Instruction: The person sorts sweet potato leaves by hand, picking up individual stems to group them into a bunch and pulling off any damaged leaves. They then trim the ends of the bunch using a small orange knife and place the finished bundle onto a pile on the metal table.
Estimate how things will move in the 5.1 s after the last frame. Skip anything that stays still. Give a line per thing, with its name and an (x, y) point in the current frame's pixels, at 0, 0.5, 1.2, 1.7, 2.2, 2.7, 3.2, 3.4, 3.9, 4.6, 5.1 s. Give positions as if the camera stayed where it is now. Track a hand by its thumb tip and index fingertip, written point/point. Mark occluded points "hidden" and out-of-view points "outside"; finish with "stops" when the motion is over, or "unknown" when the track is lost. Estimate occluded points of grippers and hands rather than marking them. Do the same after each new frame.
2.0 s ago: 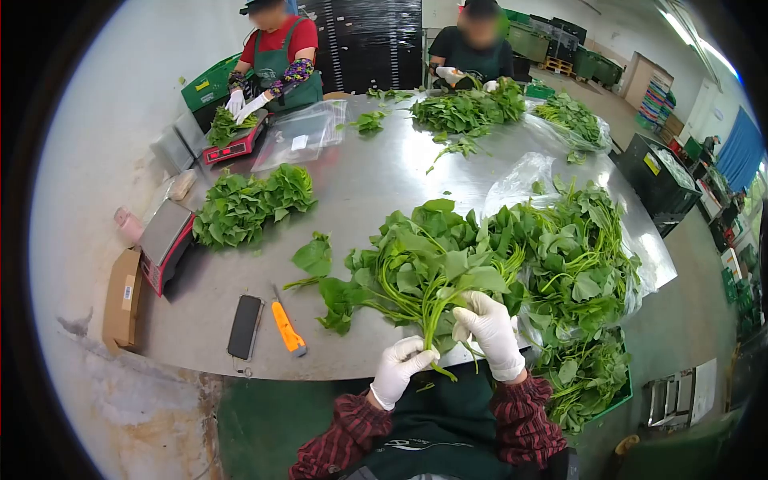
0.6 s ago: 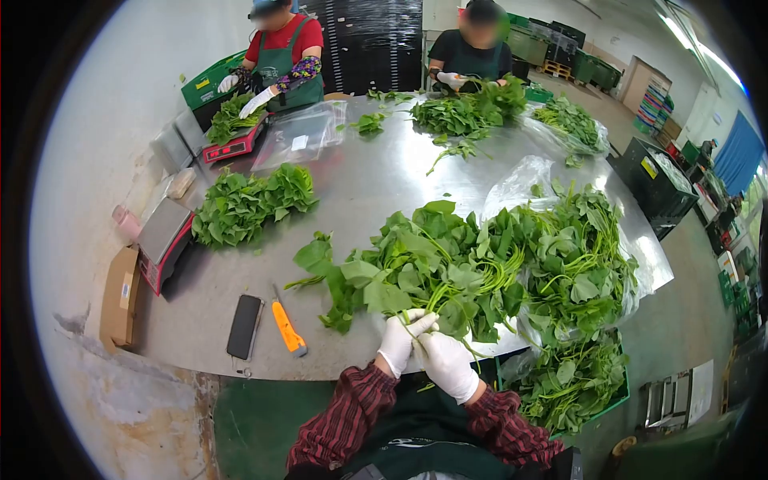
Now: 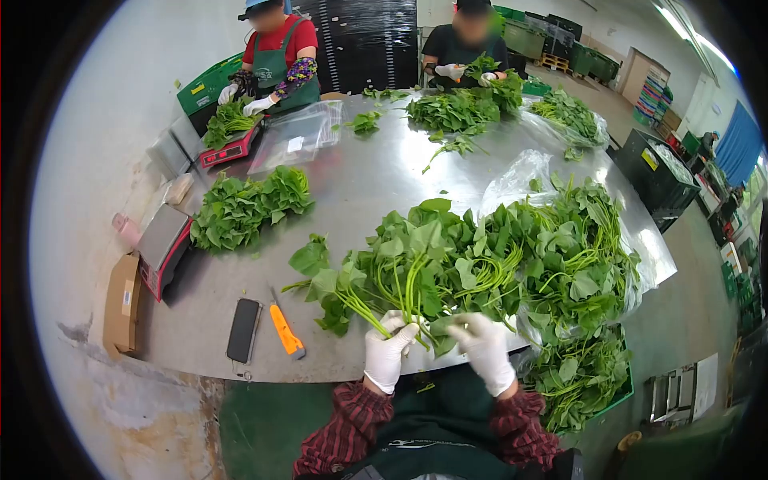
bunch of sweet potato leaves: (384, 286) (389, 286) (344, 282) (345, 281) (378, 283) (392, 287) (364, 286) (375, 287) (358, 297) (335, 294) (352, 277)
leafy sweet potato stem: hidden hidden (492, 267) (477, 258) (396, 295) hidden hidden hidden hidden hidden hidden
leafy sweet potato stem: hidden hidden hidden hidden hidden hidden hidden hidden hidden (440, 231) (402, 271)
left hand: (415, 326)/(418, 320) (406, 332)/(410, 330) (351, 311)/(353, 305) (366, 320)/(371, 311) (386, 323)/(396, 317) (387, 327)/(400, 323) (354, 318)/(363, 313) (370, 319)/(378, 315) (338, 320)/(358, 342) (379, 320)/(387, 317) (393, 306)/(399, 309)
right hand: (449, 329)/(456, 322) (481, 309)/(480, 319) (481, 281)/(484, 297) (474, 282)/(483, 282) (430, 325)/(437, 323) (422, 339)/(427, 331) (517, 291)/(517, 286) (456, 324)/(456, 312) (437, 346)/(429, 331) (456, 277)/(469, 282) (408, 335)/(425, 329)

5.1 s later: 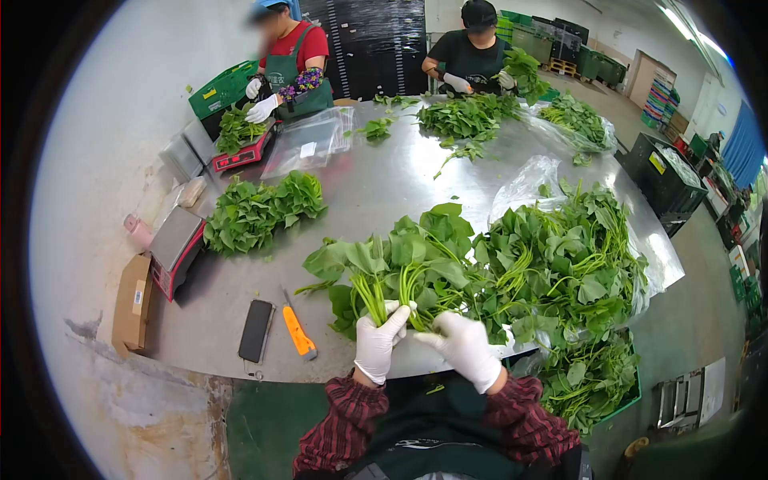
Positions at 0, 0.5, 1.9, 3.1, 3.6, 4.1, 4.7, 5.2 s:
bunch of sweet potato leaves: (366, 278) (380, 281) (381, 292) (393, 302) (395, 286) (390, 292) (352, 288) (386, 306)
leafy sweet potato stem: (414, 274) (449, 279) hidden hidden hidden hidden hidden hidden
left hand: (405, 307)/(411, 310) (400, 310)/(412, 306) (408, 323)/(413, 318) (418, 319)/(420, 319) (421, 323)/(427, 316) (401, 317)/(416, 328) (388, 318)/(391, 326) (433, 348)/(425, 345)
right hand: (419, 336)/(436, 330) (425, 325)/(432, 344) (416, 347)/(426, 343) (520, 306)/(507, 312) (439, 346)/(440, 337) (437, 361)/(438, 357) (488, 305)/(483, 320) (458, 285)/(470, 266)

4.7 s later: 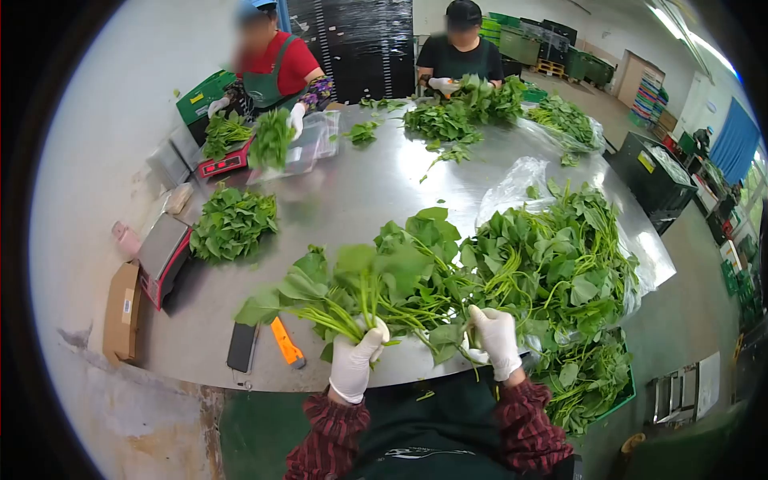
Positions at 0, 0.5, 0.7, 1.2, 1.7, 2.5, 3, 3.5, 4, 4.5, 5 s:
bunch of sweet potato leaves: (336, 298) (372, 314) (382, 311) (361, 313) (343, 318) (362, 306) (347, 297) (345, 301) (343, 300) (359, 310) (318, 313)
leafy sweet potato stem: hidden hidden hidden (510, 265) (515, 257) (449, 284) (397, 296) hidden hidden hidden hidden
left hand: (374, 328)/(377, 335) (421, 356)/(413, 353) (417, 357)/(416, 356) (376, 344)/(385, 337) (360, 340)/(371, 338) (396, 321)/(403, 316) (383, 325)/(387, 321) (365, 320)/(369, 318) (372, 321)/(373, 317) (387, 333)/(396, 330) (349, 334)/(357, 335)
right hand: (476, 311)/(472, 325) (445, 293)/(456, 272) (464, 275)/(472, 277) (484, 286)/(489, 292) (518, 281)/(514, 297) (487, 306)/(485, 325) (460, 320)/(451, 337) (444, 334)/(445, 334) (422, 347)/(428, 328) (405, 360)/(411, 362) (475, 271)/(478, 267)

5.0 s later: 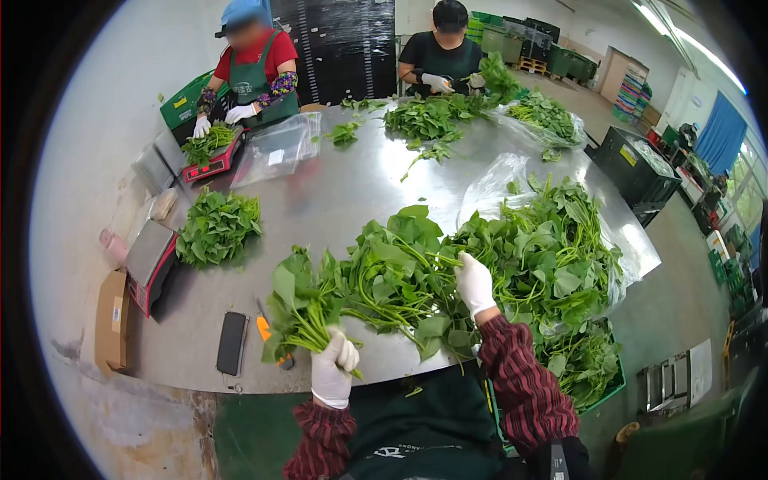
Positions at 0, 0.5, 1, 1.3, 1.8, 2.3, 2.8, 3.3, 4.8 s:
bunch of sweet potato leaves: (302, 312) (301, 298) (341, 311) (345, 312) (333, 315) (299, 323) (330, 317) (303, 322) (356, 301)
leafy sweet potato stem: (434, 256) (408, 280) (398, 269) (421, 274) (394, 275) (459, 265) hidden hidden hidden
left hand: (333, 332)/(342, 332) (362, 314)/(365, 309) (386, 334)/(395, 330) (399, 343)/(397, 337) (388, 338)/(383, 334) (361, 328)/(356, 324) (342, 332)/(361, 346) (306, 326)/(325, 341) (386, 321)/(391, 318)
right hand: (456, 266)/(460, 262) (433, 288)/(433, 285) (413, 310)/(414, 299) (402, 334)/(393, 331) (401, 337)/(404, 343) (458, 303)/(453, 313) (372, 374)/(389, 370) (428, 305)/(435, 315) (398, 342)/(411, 333)

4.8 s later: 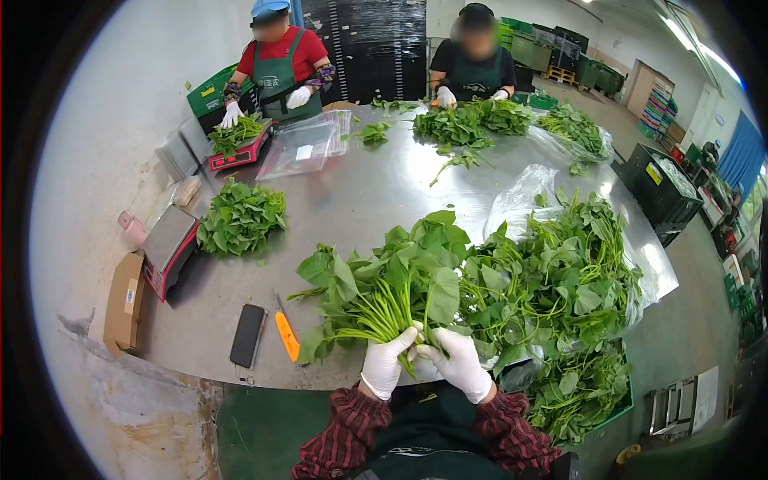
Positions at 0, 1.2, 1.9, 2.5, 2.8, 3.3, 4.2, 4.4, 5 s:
bunch of sweet potato leaves: (382, 306) (346, 321) (367, 299) (374, 301) (377, 301) (369, 300) (307, 310) (310, 307) (319, 312)
leafy sweet potato stem: hidden hidden hidden hidden hidden hidden (516, 255) (528, 213) (484, 249)
left hand: (411, 329)/(416, 326) (365, 338)/(374, 333) (418, 317)/(414, 312) (420, 318)/(413, 310) (412, 318)/(406, 310) (396, 316)/(387, 303) (355, 318)/(350, 313) (358, 318)/(353, 313) (369, 326)/(365, 321)
right hand: (420, 350)/(434, 341) (482, 298)/(486, 300) (435, 311)/(446, 311) (434, 335)/(436, 329) (431, 339)/(438, 327) (439, 341)/(451, 315) (514, 282)/(518, 294) (539, 260)/(535, 272) (471, 271)/(481, 276)

